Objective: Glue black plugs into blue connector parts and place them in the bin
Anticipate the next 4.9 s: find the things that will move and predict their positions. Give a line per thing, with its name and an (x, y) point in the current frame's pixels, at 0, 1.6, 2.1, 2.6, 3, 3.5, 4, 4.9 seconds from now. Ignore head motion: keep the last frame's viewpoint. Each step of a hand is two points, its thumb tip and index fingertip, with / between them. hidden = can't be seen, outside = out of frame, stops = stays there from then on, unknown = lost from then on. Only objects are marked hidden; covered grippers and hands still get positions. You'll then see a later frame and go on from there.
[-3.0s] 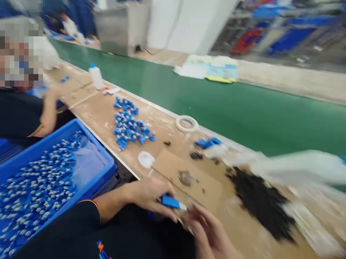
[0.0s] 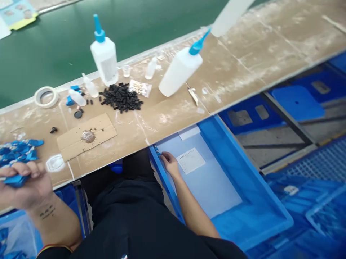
blue connector part: (16, 181) (60, 137) (65, 138) (41, 130) (20, 124) (23, 127) (43, 125) (37, 127)
small black plug: hidden hidden hidden (81, 132) (77, 145) (74, 143) (31, 103) (33, 110)
left hand: outside/(22, 175) (59, 132)/(78, 129) (74, 135)/(73, 133) unknown

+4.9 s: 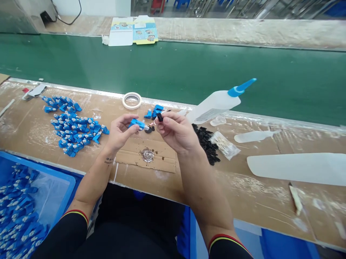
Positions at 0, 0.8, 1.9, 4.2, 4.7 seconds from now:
blue connector part: (138, 124) (127, 117) (126, 118) (139, 137) (140, 135)
small black plug: (160, 117) (150, 155) (149, 154) hidden (141, 130)
left hand: (140, 124)/(138, 116) (130, 116)/(127, 110) (131, 118)/(129, 112) (148, 140)/(141, 133) (145, 141)/(139, 131)
right hand: (163, 121)/(161, 119) (156, 157)/(150, 159) (157, 155)/(152, 158) (139, 139)/(133, 133) (145, 134)/(138, 132)

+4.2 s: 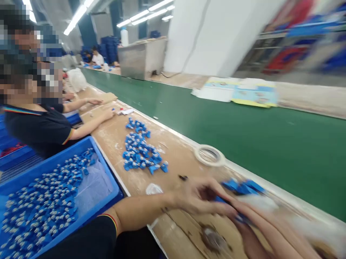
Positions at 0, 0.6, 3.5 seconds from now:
blue connector part: (226, 206) (234, 205) outside
left hand: (242, 221)/(222, 200) (236, 218)/(228, 198) outside
right hand: (228, 209)/(227, 198) (246, 212)/(238, 202) outside

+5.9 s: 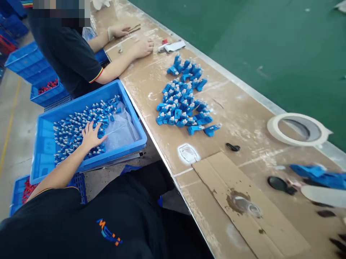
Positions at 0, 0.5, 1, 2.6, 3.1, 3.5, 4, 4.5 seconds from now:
blue connector part: hidden hidden (156, 112) hidden hidden hidden outside outside
small black plug: hidden hidden hidden hidden hidden hidden (293, 220) (274, 205)
left hand: (106, 136)/(100, 123) (129, 116)/(127, 106) (159, 115)/(159, 106) unknown

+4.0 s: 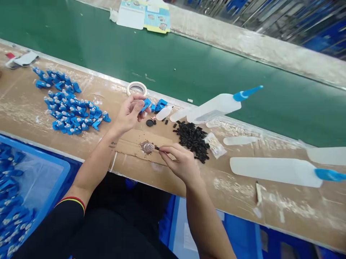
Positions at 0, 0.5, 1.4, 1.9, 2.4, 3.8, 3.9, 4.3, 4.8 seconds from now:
blue connector part: (145, 106) (144, 107) (161, 124) (158, 127) (166, 131) (191, 245) (194, 243) (185, 219) (181, 221)
small black plug: (157, 148) (150, 147) (173, 121) (161, 126) hidden hidden hidden hidden hidden
left hand: (146, 100)/(145, 100) (142, 95)/(145, 103) (163, 115)/(158, 122) (165, 119)/(156, 126) (165, 138)/(168, 134) (190, 250)/(184, 241) (190, 249)/(194, 241) (183, 211)/(195, 214) (152, 178)/(152, 178)
right hand: (163, 150)/(160, 153) (155, 149)/(152, 154) (173, 125)/(175, 124) (164, 127)/(161, 129) (171, 132)/(174, 127) (201, 250)/(184, 238) (204, 250)/(190, 238) (184, 223)/(181, 220) (185, 225)/(182, 217)

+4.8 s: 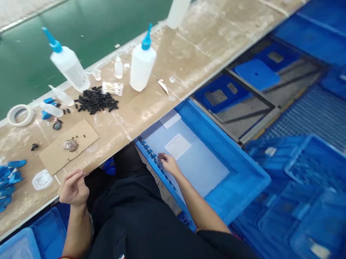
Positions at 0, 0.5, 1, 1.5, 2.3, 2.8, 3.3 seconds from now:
large white glue bottle with blue nozzle: (142, 66) (142, 66) (145, 76) (124, 94) (83, 130) stops
left hand: (81, 173)/(80, 174) (51, 185)/(52, 181) (52, 186)/(47, 183) (52, 188)/(55, 183) stops
right hand: (164, 158)/(159, 155) (128, 98)/(133, 95) (129, 94)/(147, 77) unknown

